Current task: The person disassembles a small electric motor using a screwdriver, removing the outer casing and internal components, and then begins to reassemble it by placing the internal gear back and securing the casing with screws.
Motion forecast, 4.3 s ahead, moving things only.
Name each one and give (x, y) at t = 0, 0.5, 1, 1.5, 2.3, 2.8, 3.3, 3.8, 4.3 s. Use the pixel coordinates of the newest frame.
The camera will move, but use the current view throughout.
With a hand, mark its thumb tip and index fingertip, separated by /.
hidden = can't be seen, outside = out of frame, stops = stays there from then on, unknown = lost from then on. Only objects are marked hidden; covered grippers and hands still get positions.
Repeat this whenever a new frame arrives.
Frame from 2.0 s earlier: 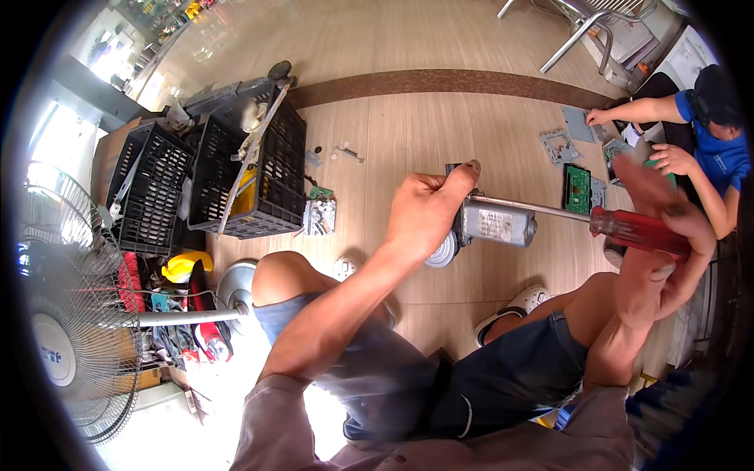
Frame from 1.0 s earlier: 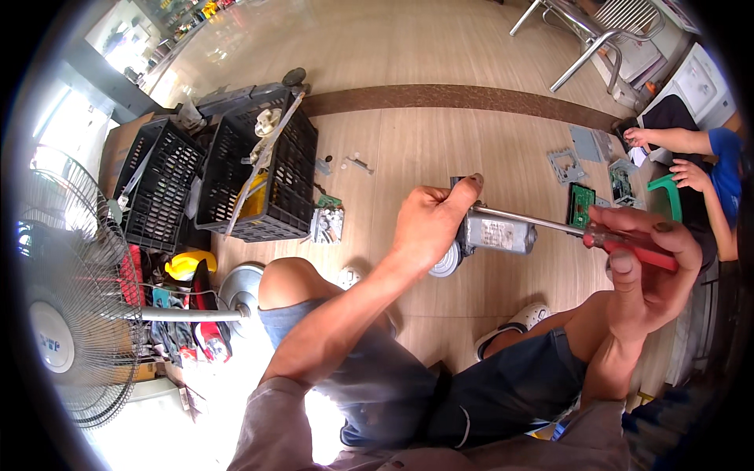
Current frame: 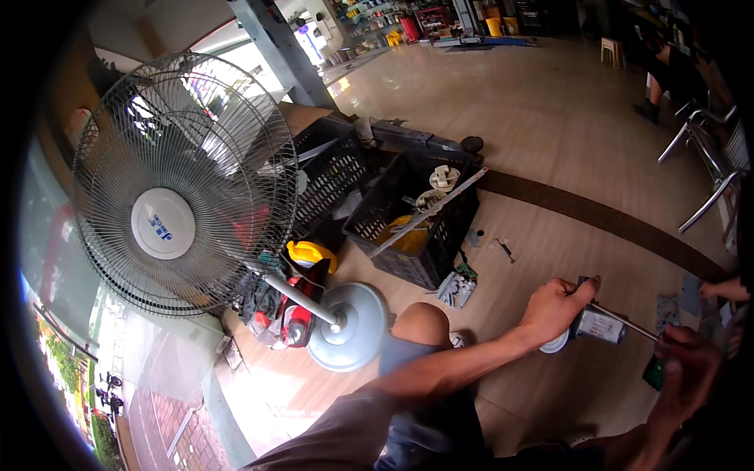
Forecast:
small silver electric motor: (593, 325) (590, 326) (582, 330) (579, 324) (576, 321) (569, 311) (574, 309) (569, 304) (555, 302)
red-handled screwdriver: (653, 338) (653, 338) (651, 346) (651, 340) (643, 343) (635, 338) (637, 335) (628, 339) (603, 342)
left hand: (594, 278)/(574, 314) (593, 277)/(573, 314) (587, 287)/(567, 317) (584, 278)/(566, 312) (579, 277)/(560, 307) (574, 270)/(560, 296) (575, 265)/(557, 298) (573, 259)/(552, 284) (563, 264)/(536, 277)
right hand: (674, 363)/(692, 342) (672, 361)/(692, 345) (663, 356)/(687, 349) (659, 361)/(682, 346) (650, 359)/(669, 354) (645, 357)/(664, 351) (646, 354)/(668, 347) (637, 354)/(647, 348) (603, 370)/(622, 348)

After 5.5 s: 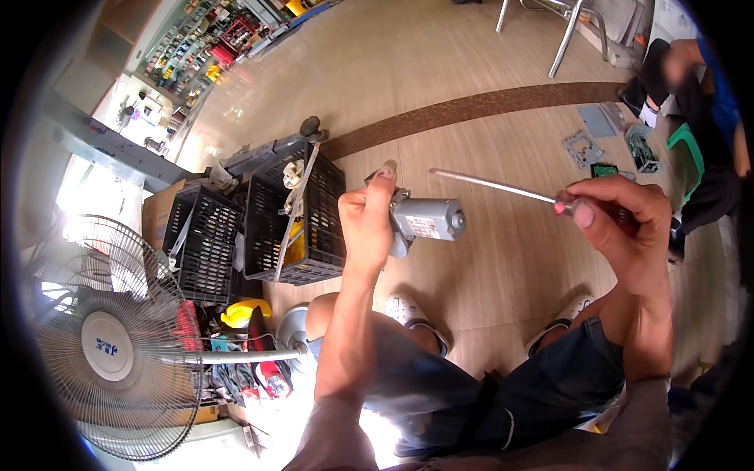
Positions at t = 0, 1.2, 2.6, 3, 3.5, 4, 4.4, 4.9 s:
small silver electric motor: (418, 219) (426, 227) (433, 228) (427, 233) (435, 265) (461, 280) (484, 273) (494, 274)
red-handled screwdriver: (551, 200) (534, 221) (538, 221) (548, 202) (546, 189) (516, 211) (522, 201) (520, 203)
left hand: (385, 167)/(395, 209) (391, 170)/(398, 215) (399, 173)/(406, 214) (385, 177)/(412, 204) (401, 198)/(442, 230) (437, 206)/(449, 232) (465, 209)/(459, 231) (478, 217)/(468, 232)
right hand: (573, 212)/(571, 197) (559, 230)/(558, 210) (561, 233)/(559, 214) (576, 209)/(570, 191) (520, 230)/(508, 213) (474, 250)/(469, 243) (492, 239)/(495, 241) (491, 245)/(498, 244)

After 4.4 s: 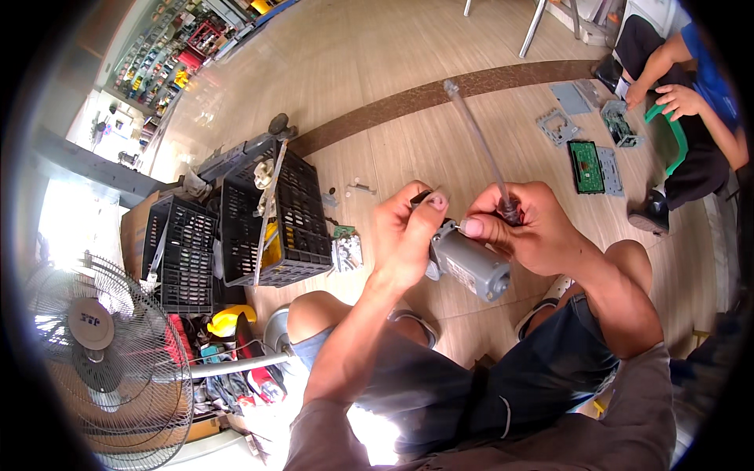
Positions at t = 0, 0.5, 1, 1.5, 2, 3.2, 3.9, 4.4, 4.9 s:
small silver electric motor: (464, 259) (475, 260) (479, 260) (479, 262) (479, 259) (454, 244) (444, 247) stops
red-handled screwdriver: (500, 181) (498, 183) (492, 193) (492, 182) (486, 184) (622, 165) (584, 248) (562, 272) (562, 274)
left hand: (438, 193)/(435, 218) (454, 201)/(444, 217) (463, 206)/(443, 215) (464, 206)/(446, 216) (462, 205)/(442, 214) (427, 183)/(444, 213) (418, 182)/(433, 210) stops
right hand: (469, 223)/(473, 225) (469, 230)/(477, 228) (471, 226)/(489, 231) (473, 230)/(480, 233) (469, 229)/(481, 233) (691, 185)/(698, 135) (655, 290)/(702, 202) (619, 344)/(681, 318) (619, 354)/(669, 337)

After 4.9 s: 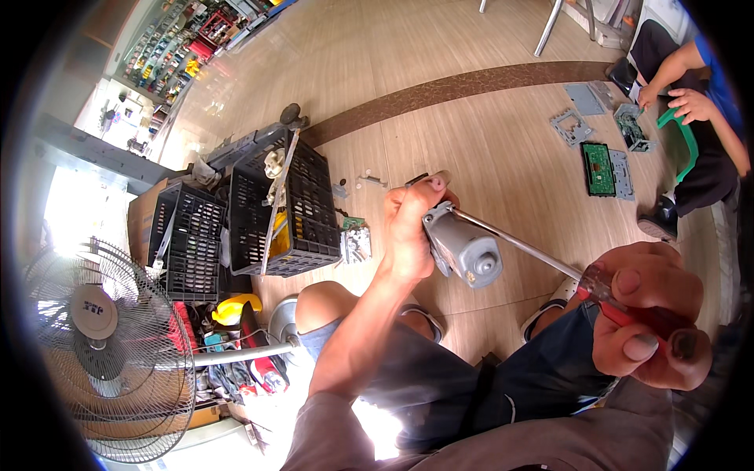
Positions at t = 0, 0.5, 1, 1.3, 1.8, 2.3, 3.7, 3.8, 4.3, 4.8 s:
small silver electric motor: (459, 246) (458, 246) (471, 247) (465, 235) (453, 223) (445, 221) (438, 218) (440, 219) (439, 215) (401, 220)
red-handled screwdriver: (580, 277) (581, 265) (587, 250) (571, 237) (558, 220) (565, 199) (551, 205) (552, 202) (545, 200) (507, 219)
left hand: (431, 175)/(451, 210) (430, 178)/(449, 209) (443, 180)/(455, 206) (434, 176)/(442, 210) (419, 169)/(422, 205) (400, 167)/(411, 198) (398, 164)/(398, 206) (399, 164)/(398, 206) (402, 162)/(404, 202) (374, 168)/(364, 197)
right hand: (630, 361)/(680, 346) (624, 339)/(679, 296) (634, 305)/(702, 244) (608, 296)/(667, 237) (596, 269)/(642, 218) (609, 225)/(643, 178) (600, 222)/(635, 162) (600, 221)/(636, 163) (592, 218)/(617, 183) (531, 231)/(537, 207)

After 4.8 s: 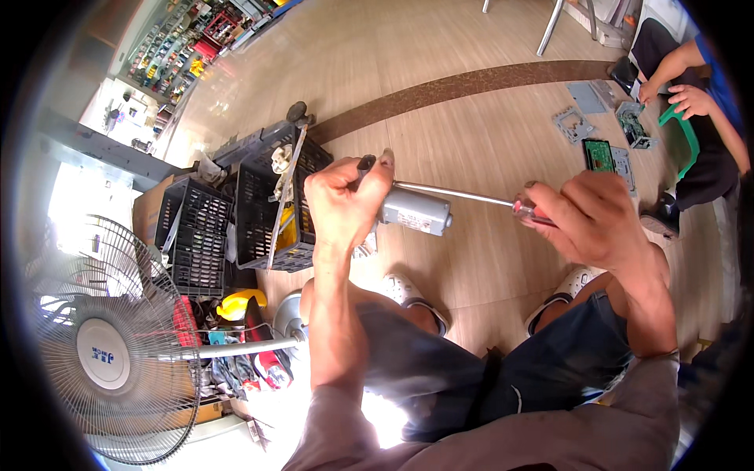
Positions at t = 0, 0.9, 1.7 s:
small silver electric motor: (408, 208) (397, 220) (404, 216)
red-handled screwdriver: (509, 205) (491, 232) (492, 223)
right hand: (532, 217)/(537, 192) (502, 249)/(503, 245) (500, 241)/(504, 216)

